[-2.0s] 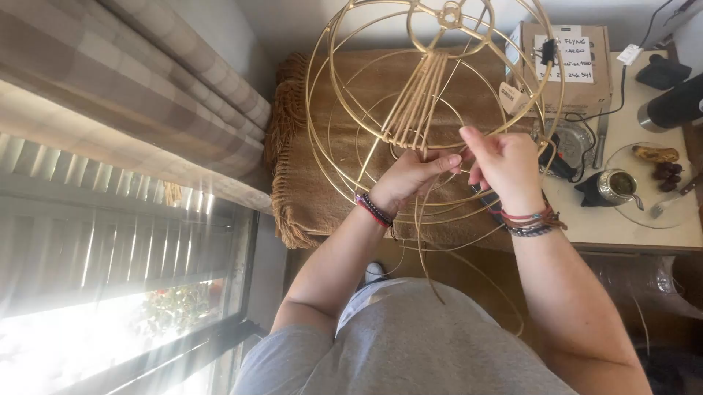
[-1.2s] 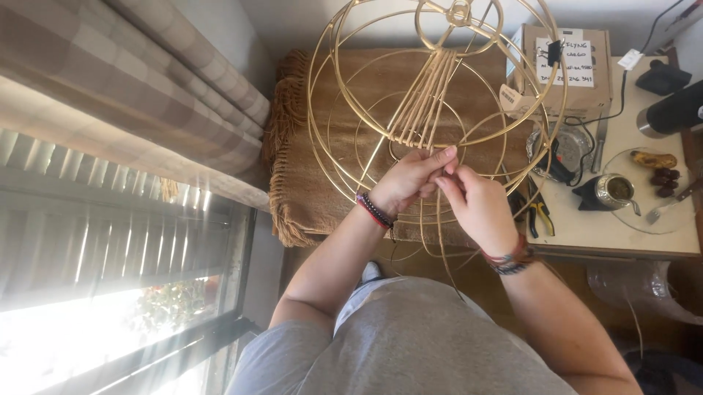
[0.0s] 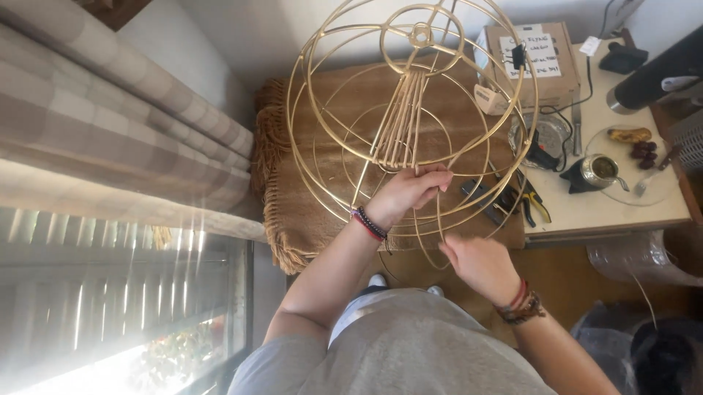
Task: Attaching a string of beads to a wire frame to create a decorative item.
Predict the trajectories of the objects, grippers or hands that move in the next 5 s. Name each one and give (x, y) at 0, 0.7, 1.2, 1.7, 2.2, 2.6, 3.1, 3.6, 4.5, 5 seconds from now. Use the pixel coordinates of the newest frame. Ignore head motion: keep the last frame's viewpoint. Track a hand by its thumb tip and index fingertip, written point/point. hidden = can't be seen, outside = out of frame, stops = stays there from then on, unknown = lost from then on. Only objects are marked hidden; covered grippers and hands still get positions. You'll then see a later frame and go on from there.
long tan cord: (439, 219) (440, 197) (432, 203) (434, 221) (435, 204) (438, 200) (440, 195) (431, 218) (438, 198) (427, 214)
left hand: (452, 172)/(447, 189) (447, 149)/(447, 181) (438, 150)/(445, 178) stops
right hand: (446, 248)/(457, 257) (427, 212)/(431, 205) (424, 233)/(439, 243) (440, 284)/(452, 296) (425, 244)/(433, 245) (427, 224)/(441, 223) (434, 210)/(436, 232) (438, 281)/(452, 288) (430, 217)/(429, 216) (429, 254)/(437, 260)

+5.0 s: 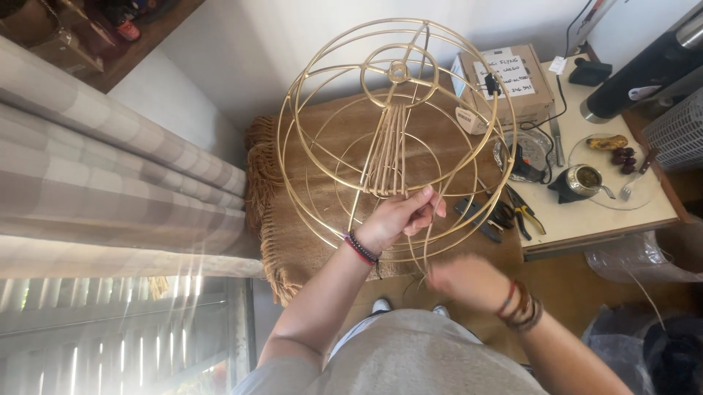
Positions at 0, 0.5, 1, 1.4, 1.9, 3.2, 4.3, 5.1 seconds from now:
long tan cord: (426, 244) (434, 244) (413, 251) (405, 244) (401, 226) (405, 95) (444, 177) (415, 199)
left hand: (429, 186)/(442, 210) (429, 185)/(446, 211) (431, 184)/(446, 206) (421, 198)/(418, 223) (414, 238)/(388, 239) (412, 85)/(404, 107) (428, 214)/(431, 234) (426, 195)/(434, 211)
right hand: (433, 283)/(441, 288) (429, 286)/(428, 286) (422, 275)/(423, 277) (413, 205)/(415, 192) (392, 203)/(400, 209) (397, 90)/(398, 90) (425, 195)/(436, 189) (435, 181)/(418, 170)

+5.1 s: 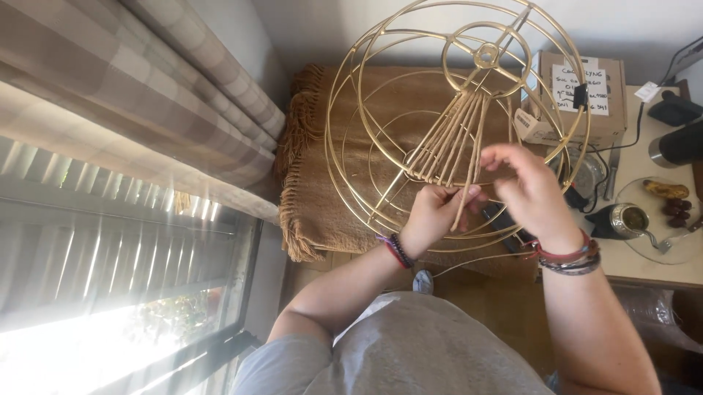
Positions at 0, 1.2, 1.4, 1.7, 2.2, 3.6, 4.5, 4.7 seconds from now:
gold wire lampshade frame: (457, 121) (467, 132) (470, 130) stops
long tan cord: (467, 189) (484, 226) (485, 228) (479, 217) (494, 180) (491, 184) (475, 243) (486, 195)
right hand: (496, 176)/(482, 160) (494, 274)/(514, 287) (504, 268)/(505, 268) (490, 253)/(498, 252) (490, 198)/(510, 222) (489, 150)/(506, 161) (493, 308)/(506, 320) (496, 179)/(517, 172)

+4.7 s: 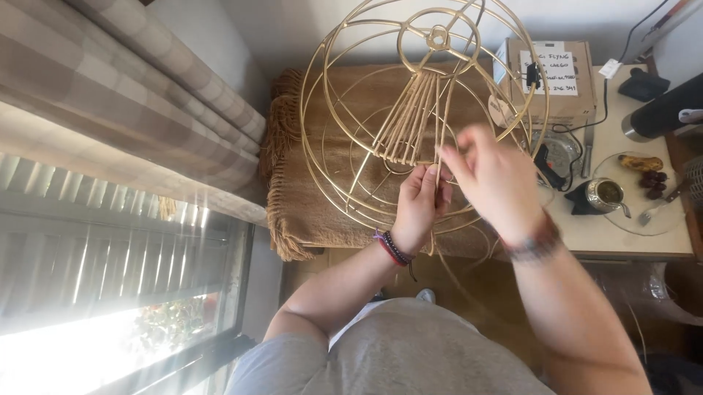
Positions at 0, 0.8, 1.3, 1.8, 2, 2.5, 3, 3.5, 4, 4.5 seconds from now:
long tan cord: (439, 170) (440, 209) (444, 206) (437, 202) (440, 177) (431, 202) (430, 196) (435, 230) (434, 203) (423, 167)
left hand: (431, 165)/(448, 175) (436, 175)/(450, 183) (432, 167)/(452, 177) (433, 166)/(451, 174) (430, 166)/(446, 174) (427, 176)/(442, 186) (423, 169)/(440, 179) (426, 170)/(441, 183) (424, 175)/(438, 187) (419, 172)/(434, 187)
right hand: (442, 152)/(463, 145) (449, 286)/(466, 291) (451, 260)/(459, 271) (450, 245)/(465, 251) (458, 218)/(464, 206) (461, 280)/(474, 283) (464, 275)/(464, 281) (464, 284)/(463, 284) (446, 245)/(450, 250) (435, 171)/(443, 162)

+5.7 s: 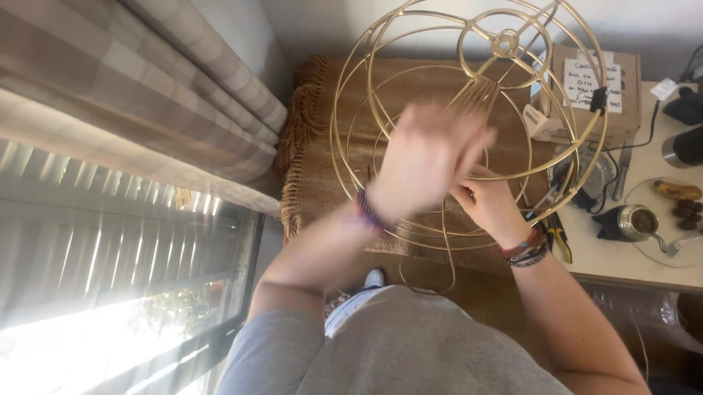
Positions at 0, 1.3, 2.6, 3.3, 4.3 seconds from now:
gold wire lampshade frame: (468, 116) (477, 116) (474, 124) (478, 128) (479, 131)
long tan cord: (445, 225) (501, 116) (490, 174) (491, 182) (495, 193)
left hand: (488, 136)/(466, 149) (516, 67)/(511, 70) (487, 198)/(497, 210) (486, 194)/(496, 209) (480, 197)/(493, 212)
right hand: (445, 184)/(454, 191) (525, 194)/(534, 173) (566, 125)/(515, 133) (542, 172)/(508, 161) (533, 174)/(512, 151)

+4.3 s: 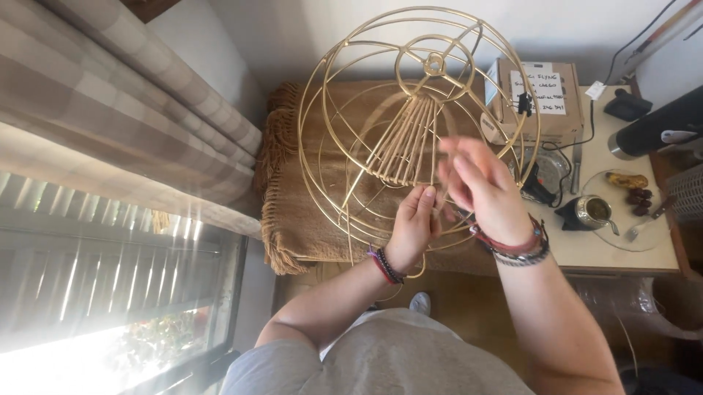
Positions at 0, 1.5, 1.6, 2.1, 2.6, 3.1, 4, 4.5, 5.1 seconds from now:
long tan cord: (437, 181) (427, 216) (439, 184) (439, 180) (443, 177) (440, 177) (435, 181) (445, 185) (444, 188)
left hand: (428, 188)/(441, 201) (425, 181)/(437, 196) (430, 185)/(440, 199) (426, 183)/(438, 198) (435, 186)/(442, 205) (430, 183)/(443, 196) (433, 184)/(450, 189) (434, 194)/(448, 208) (431, 188)/(445, 204)
right hand: (460, 158)/(443, 141) (457, 258)/(465, 262) (445, 172)/(452, 172) (443, 166)/(451, 161) (445, 154)/(454, 151) (438, 158)/(441, 151) (438, 220)/(446, 222) (438, 141)/(455, 157) (443, 159)/(445, 167)

